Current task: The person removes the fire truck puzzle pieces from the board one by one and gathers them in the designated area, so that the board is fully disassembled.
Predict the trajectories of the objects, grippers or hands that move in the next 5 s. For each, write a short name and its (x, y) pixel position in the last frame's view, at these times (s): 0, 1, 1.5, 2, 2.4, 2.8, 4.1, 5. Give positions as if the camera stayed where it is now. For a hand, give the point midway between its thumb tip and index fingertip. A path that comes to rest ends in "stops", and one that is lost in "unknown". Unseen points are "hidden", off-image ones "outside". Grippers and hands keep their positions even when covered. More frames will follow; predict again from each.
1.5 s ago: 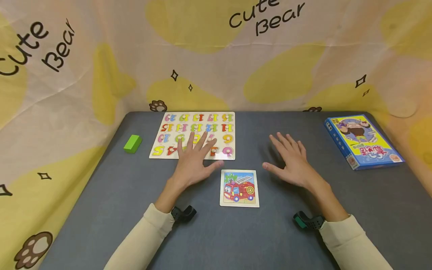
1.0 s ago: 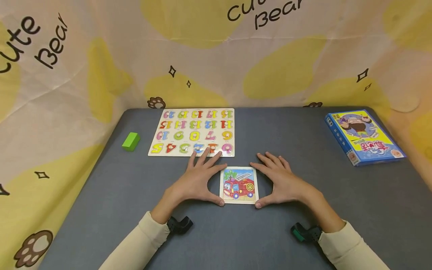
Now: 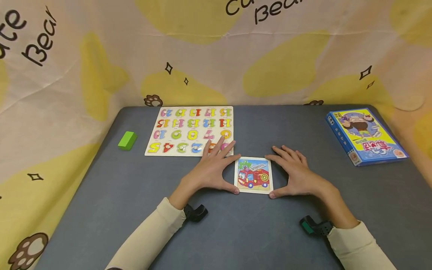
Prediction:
left hand: (238, 173) (250, 200) stops
right hand: (265, 176) (267, 164) (250, 162) (242, 164) (242, 163) (246, 162) (241, 163) (246, 163)

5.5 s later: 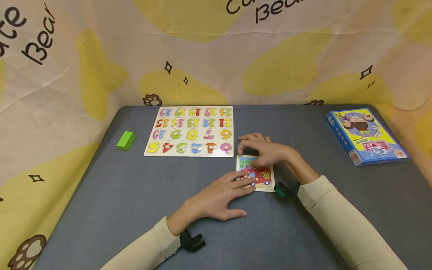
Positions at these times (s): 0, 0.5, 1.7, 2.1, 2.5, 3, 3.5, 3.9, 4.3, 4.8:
green and blue corner puzzle piece: (245, 162) (245, 162) (245, 162) (244, 162) (248, 156) (252, 146) (253, 142) (253, 137) (250, 129) (247, 122)
right hand: (244, 161) (242, 162) (242, 163) (241, 163) (245, 157) (250, 146) (251, 143) (251, 137) (247, 128) (245, 121)

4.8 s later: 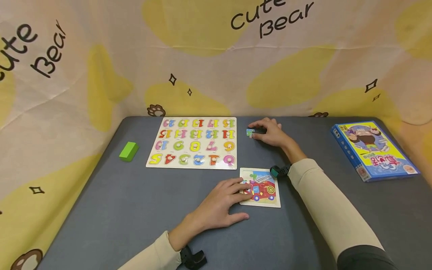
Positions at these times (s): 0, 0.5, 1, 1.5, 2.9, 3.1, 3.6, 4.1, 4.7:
right hand: (249, 131) (250, 128) (250, 125) (250, 124) (254, 175) stops

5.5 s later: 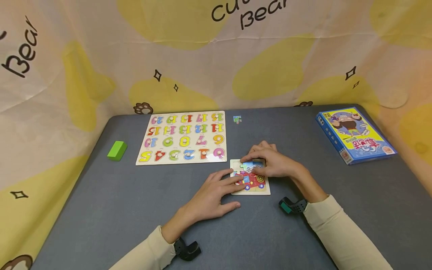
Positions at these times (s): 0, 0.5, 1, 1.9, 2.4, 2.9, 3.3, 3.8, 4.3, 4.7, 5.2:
blue ladder edge puzzle piece: (248, 165) (249, 166) (249, 165) (257, 135) (254, 126) (252, 122) stops
right hand: (244, 167) (244, 167) (244, 166) (254, 135) (251, 125) (249, 121) (253, 120) stops

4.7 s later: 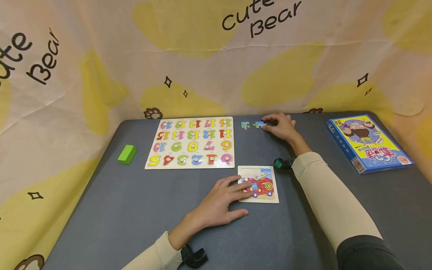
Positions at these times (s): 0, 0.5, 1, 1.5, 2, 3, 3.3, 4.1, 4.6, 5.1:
right hand: (261, 123) (263, 125) (264, 151) (264, 172) (263, 177) (263, 178) (262, 178) (263, 174) (263, 172) (264, 167)

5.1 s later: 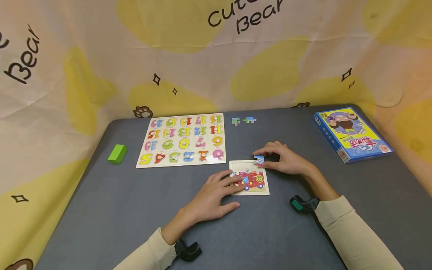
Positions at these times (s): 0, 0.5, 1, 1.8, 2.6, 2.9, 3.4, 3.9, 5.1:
blue sky corner puzzle piece: (259, 160) (259, 155) (262, 147) (267, 135) (268, 123) (267, 122) (264, 121) stops
right hand: (255, 161) (256, 155) (259, 146) (264, 134) (267, 122) (266, 121) (262, 119) (261, 120) (264, 118)

